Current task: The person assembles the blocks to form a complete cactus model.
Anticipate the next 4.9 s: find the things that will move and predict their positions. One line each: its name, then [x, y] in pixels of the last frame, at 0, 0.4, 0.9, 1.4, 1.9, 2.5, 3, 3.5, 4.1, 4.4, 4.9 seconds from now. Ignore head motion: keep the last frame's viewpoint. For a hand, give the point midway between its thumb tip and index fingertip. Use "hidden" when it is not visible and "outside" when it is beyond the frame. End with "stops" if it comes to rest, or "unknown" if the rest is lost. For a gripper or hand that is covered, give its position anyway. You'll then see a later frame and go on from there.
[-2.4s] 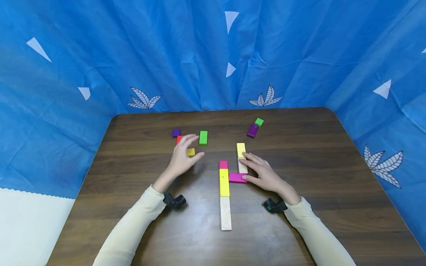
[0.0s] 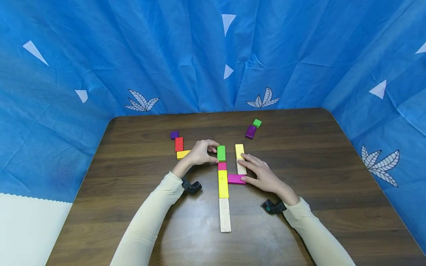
left hand: [219, 154] [219, 154] [218, 156] [217, 155] [218, 154] [218, 153] [224, 181] [224, 188] stops

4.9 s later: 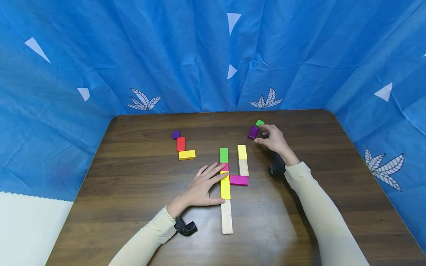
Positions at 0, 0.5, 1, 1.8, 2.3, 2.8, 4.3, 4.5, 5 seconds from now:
long purple block: [253, 132] [253, 132] [253, 132] [240, 130] [228, 137] [225, 140] stops
right hand: [259, 133] [257, 132] [256, 133] [243, 131] [230, 138] [227, 141] [226, 142] [226, 142] [234, 130]

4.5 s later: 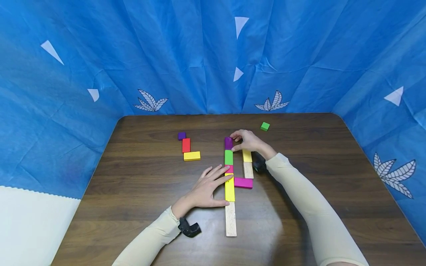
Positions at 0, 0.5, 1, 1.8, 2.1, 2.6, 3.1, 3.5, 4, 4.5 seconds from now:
small green cube: [265, 126] [265, 126] [265, 126] [265, 126] [264, 126] [258, 123] [240, 125] [232, 130] [230, 132] [229, 134]
right hand: [231, 144] [239, 132] [266, 117] [268, 126] [269, 126] [262, 122] [243, 124] [235, 129] [232, 132] [233, 133]

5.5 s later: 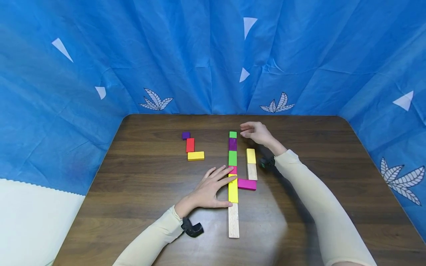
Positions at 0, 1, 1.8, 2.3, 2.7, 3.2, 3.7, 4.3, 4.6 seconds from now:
yellow rectangular block: [196, 156] [196, 156] [196, 156] [196, 156] [196, 156] [196, 156] [196, 156] [198, 157] [207, 155]
left hand: [235, 192] [235, 192] [235, 192] [214, 164] [190, 156] [190, 157] [188, 157] [191, 159] [199, 158]
right hand: [242, 130] [254, 168] [251, 175] [251, 175] unknown

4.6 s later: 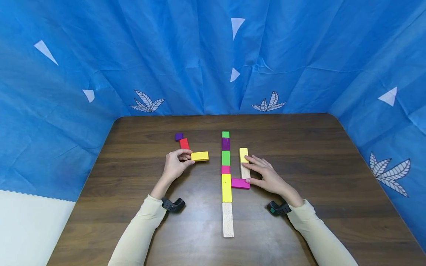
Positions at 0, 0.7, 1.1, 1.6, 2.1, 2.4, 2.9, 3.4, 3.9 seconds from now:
yellow rectangular block: [200, 156] [211, 158] stops
left hand: [192, 159] [204, 159] [206, 159] [207, 159] [207, 161] [207, 161] [203, 156] [181, 146] [181, 147]

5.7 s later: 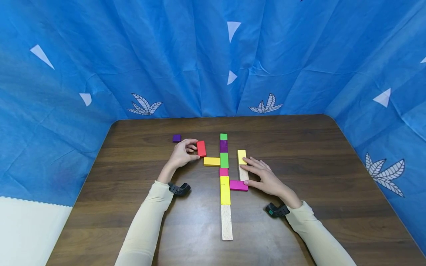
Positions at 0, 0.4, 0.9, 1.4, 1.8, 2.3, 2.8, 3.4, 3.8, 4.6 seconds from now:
left hand: [197, 150] [199, 150] [201, 151] [201, 152] [201, 152] [198, 152] [175, 138] stops

